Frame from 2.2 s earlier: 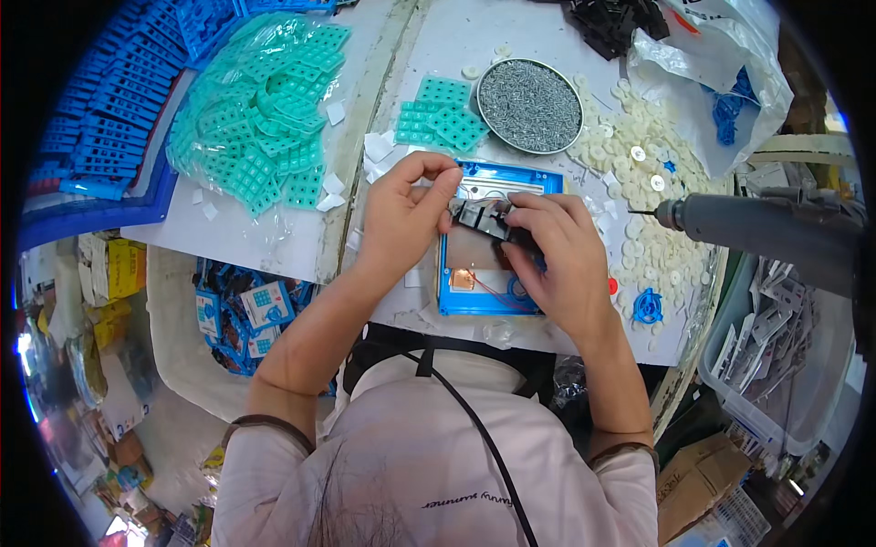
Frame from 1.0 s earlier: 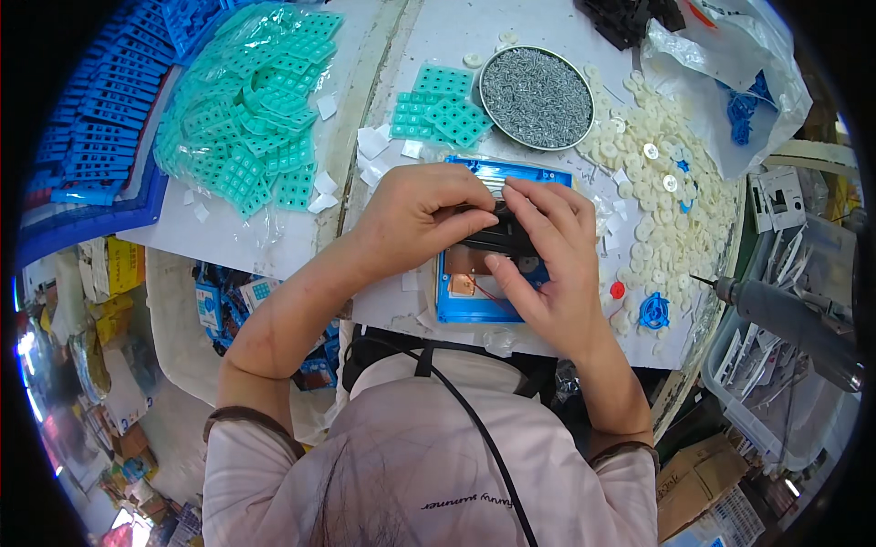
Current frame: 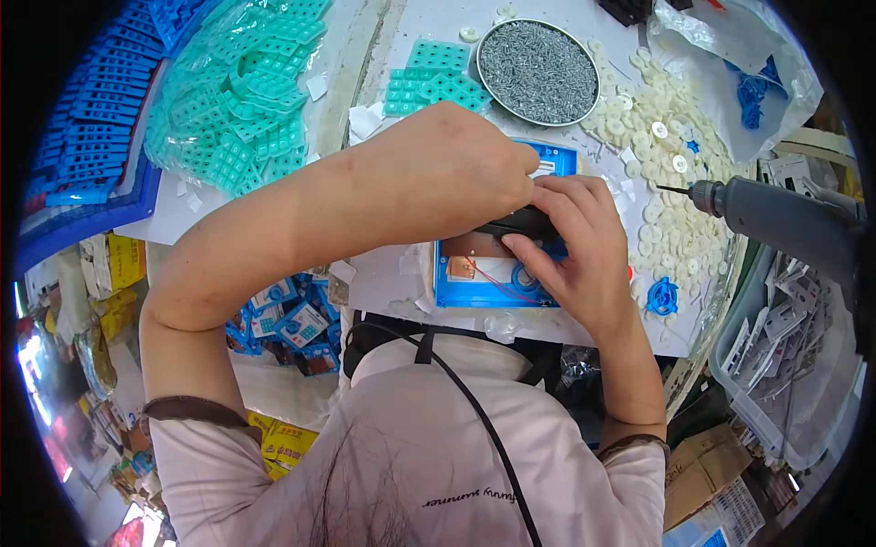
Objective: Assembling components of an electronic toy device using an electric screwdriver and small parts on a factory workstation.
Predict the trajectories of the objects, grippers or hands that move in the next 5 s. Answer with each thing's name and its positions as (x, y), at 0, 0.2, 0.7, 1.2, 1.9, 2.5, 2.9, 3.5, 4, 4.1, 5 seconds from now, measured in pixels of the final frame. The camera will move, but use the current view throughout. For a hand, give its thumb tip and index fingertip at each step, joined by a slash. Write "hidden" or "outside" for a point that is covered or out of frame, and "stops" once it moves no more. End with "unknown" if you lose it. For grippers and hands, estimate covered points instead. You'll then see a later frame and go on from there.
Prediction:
black plastic motor mechanism: (517, 223) (532, 227) (498, 215) (489, 220) (508, 216) (508, 216) (508, 216) (508, 216) (516, 219) (513, 218) (510, 214)
gray electric screwdriver: (783, 222) (783, 222) (783, 222) (783, 222) (783, 222) (784, 245) (784, 261) (767, 284) (727, 254) (716, 250) (664, 298)
left hand: (492, 209)/(486, 190) (486, 233)/(485, 198) (465, 229)/(475, 206) (494, 192)/(483, 183) (537, 83)/(529, 78) (542, 150)/(543, 115) (550, 219)/(564, 200) (536, 229)/(544, 214) (484, 244)/(493, 197) (486, 243)/(496, 197) (495, 243)/(494, 199)
right hand: (520, 238)/(530, 196) (518, 236)/(523, 194) (530, 240)/(514, 206) (536, 243)/(516, 204) (539, 255)/(553, 201) (781, 250)/(785, 165) (808, 326)/(813, 216) (786, 378)/(806, 253) (695, 265)/(692, 155) (651, 253)/(663, 152) (505, 291)/(576, 216)

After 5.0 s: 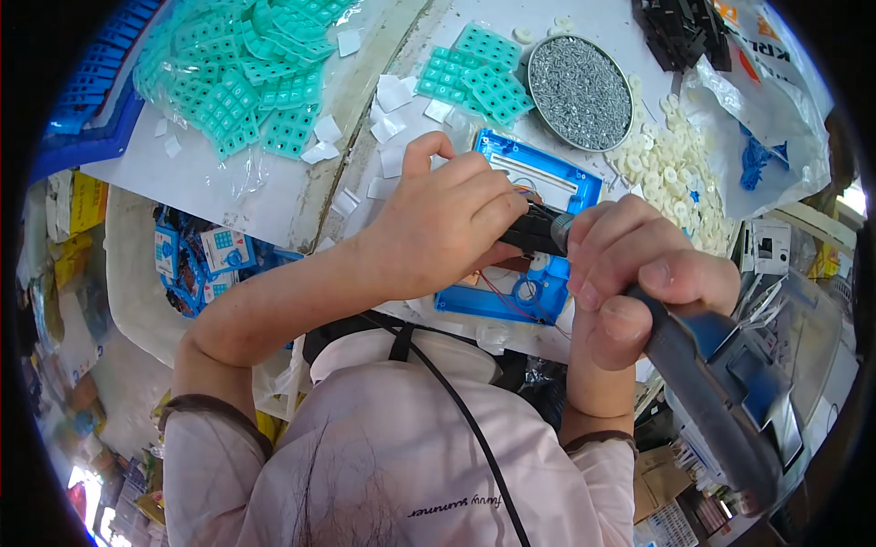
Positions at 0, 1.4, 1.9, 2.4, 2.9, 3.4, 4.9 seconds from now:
black plastic motor mechanism: (531, 228) (544, 183) stops
gray electric screwdriver: (673, 342) (806, 340) (806, 340) (773, 343) (775, 288) (745, 357) (829, 258)
left hand: (505, 253)/(519, 211) (499, 240)/(510, 166) (501, 233)/(529, 172) (579, 105)/(567, 98) (586, 150)/(577, 136) (549, 242)/(565, 238) (519, 201)/(577, 141)
right hand: (582, 332)/(657, 272) (577, 181)/(576, 171) (562, 204)/(568, 170) unknown

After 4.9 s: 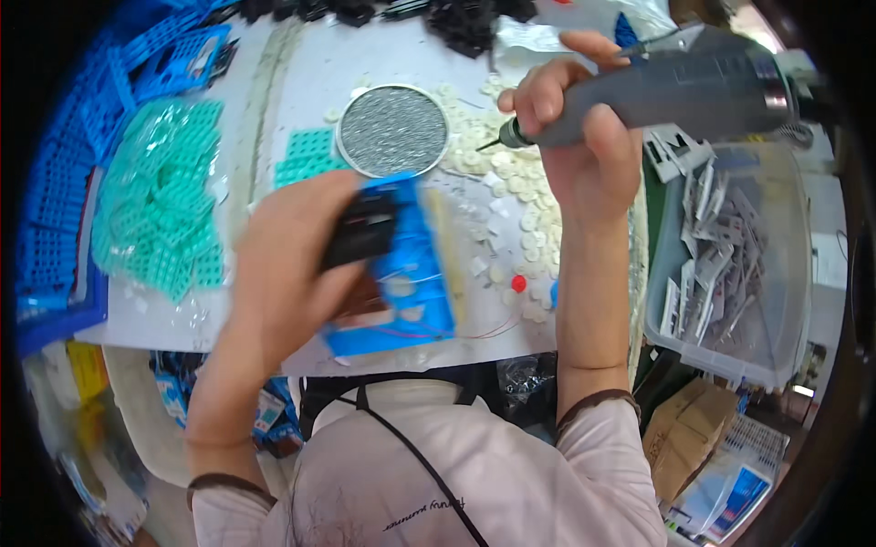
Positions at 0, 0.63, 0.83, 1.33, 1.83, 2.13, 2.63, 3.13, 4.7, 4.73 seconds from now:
gray electric screwdriver: (650, 96) (658, 267) stops
blue plastic wheel knob: hidden hidden hidden (578, 105) (610, 160) (626, 194) (479, 377) (421, 296) (419, 283) (419, 283)
left hand: (356, 253)/(364, 188) (222, 427)/(205, 393) (272, 413)/(261, 374) (327, 387)/(323, 361) (382, 375)/(384, 354) (413, 383)/(411, 366) (450, 368)/(450, 386) (402, 343)/(402, 332) (203, 136)/(209, 117) (200, 145)/(207, 125)
right hand: (579, 122)/(547, 34) (623, 136)/(619, 131) (573, 97)/(570, 84) (601, 118)/(598, 100) (574, 93)/(570, 75) (614, 193)/(619, 171) (474, 378)/(456, 351) (432, 292)/(417, 259) (439, 272)/(429, 258) (438, 273)/(428, 258)

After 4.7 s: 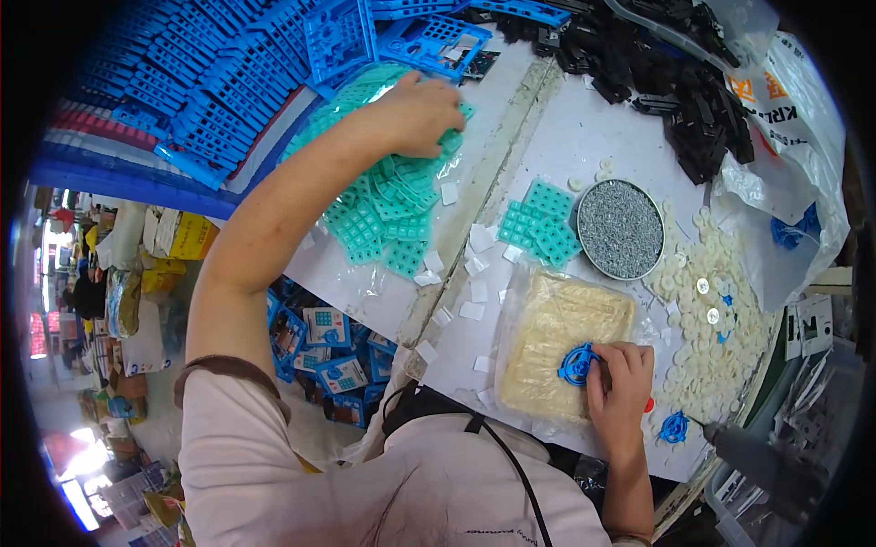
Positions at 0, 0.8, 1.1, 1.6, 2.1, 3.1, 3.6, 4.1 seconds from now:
green circuit board with wires: (480, 64) (528, 96) (546, 110) (538, 122) stops
white printed faceplate: hidden hidden hidden hidden hidden (823, 344) (814, 342) (812, 360)
left hand: (440, 136)/(452, 121) (480, 66)/(474, 63) (533, 130)/(527, 121) (519, 209)/(541, 189) (531, 319)/(556, 298) (328, 24)/(304, 22) (344, 44)/(325, 42) (319, 80)/(311, 62)
right hand: (598, 364)/(599, 350) (596, 362)/(596, 349) (596, 364)/(598, 347) (603, 375)/(608, 351) (624, 372)/(628, 351) (669, 410)/(678, 398) (787, 365)/(797, 355) (803, 372)/(807, 370)

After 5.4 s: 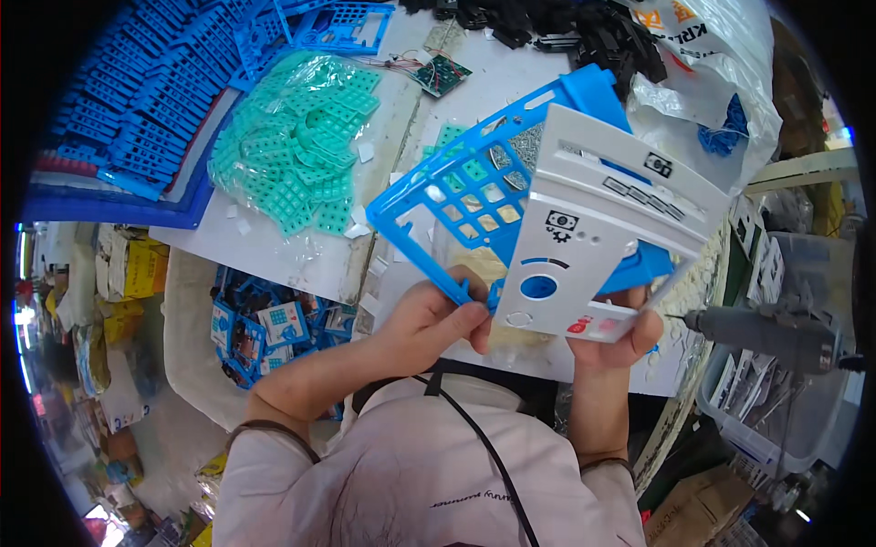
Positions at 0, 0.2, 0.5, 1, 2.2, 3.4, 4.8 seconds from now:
blue plastic frame with keypad holes: (500, 191) (555, 203) (537, 196) (559, 191) (445, 221) (487, 277) (500, 273)
white printed faceplate: (609, 230) (657, 237) (648, 223) (656, 209) (541, 200) (482, 265) (450, 282)
left hand: (482, 312)/(485, 310) (437, 319)/(462, 277) (331, 355)/(408, 285) (349, 380)/(429, 318) (434, 204)/(440, 186) (435, 277)/(418, 216) (391, 288)/(374, 220)
right hand: (663, 311)/(627, 231) (692, 334)/(669, 248) (697, 309)/(672, 235) (696, 310)/(671, 237) (577, 237)/(565, 227) (519, 313)/(513, 254) (536, 292)/(497, 258)

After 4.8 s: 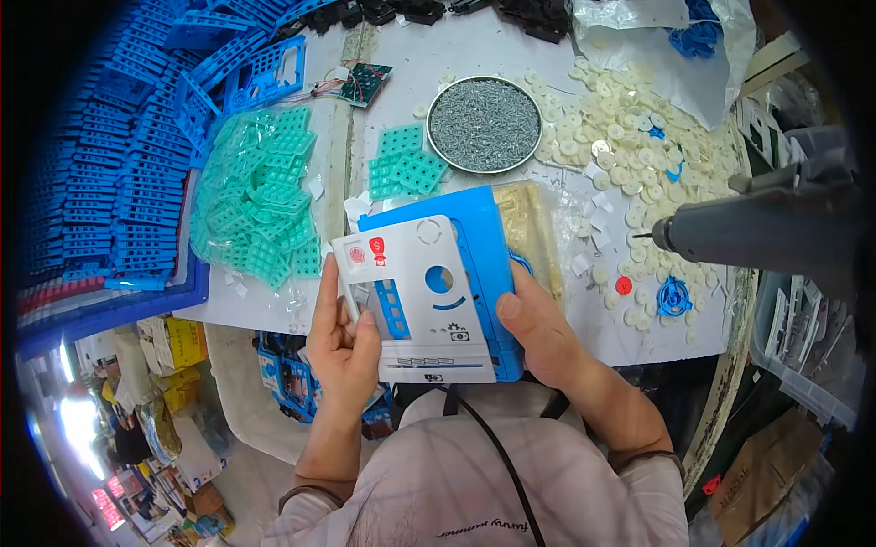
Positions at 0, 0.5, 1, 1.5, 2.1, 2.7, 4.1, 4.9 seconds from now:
blue plastic frame with keypad holes: (458, 280) (458, 277) (452, 280) (448, 280) (423, 295) (411, 258) (466, 277) (500, 271)
white printed faceplate: (415, 301) (413, 303) (410, 307) (411, 312) (406, 328) (404, 274) (460, 303) (493, 219)
left hand: (368, 319)/(331, 258) (363, 320)/(316, 264) (361, 323)/(318, 266) (362, 330)/(318, 274) (362, 347)/(324, 294) (345, 291)/(319, 240) (359, 226)/(390, 243) (430, 309)/(400, 235)
right hand: (498, 295)/(461, 261) (493, 279)/(455, 251) (484, 302)/(444, 255) (456, 337)/(442, 263) (438, 348)/(424, 282) (464, 343)/(446, 281) (506, 361)/(498, 314) (555, 309)/(543, 257)

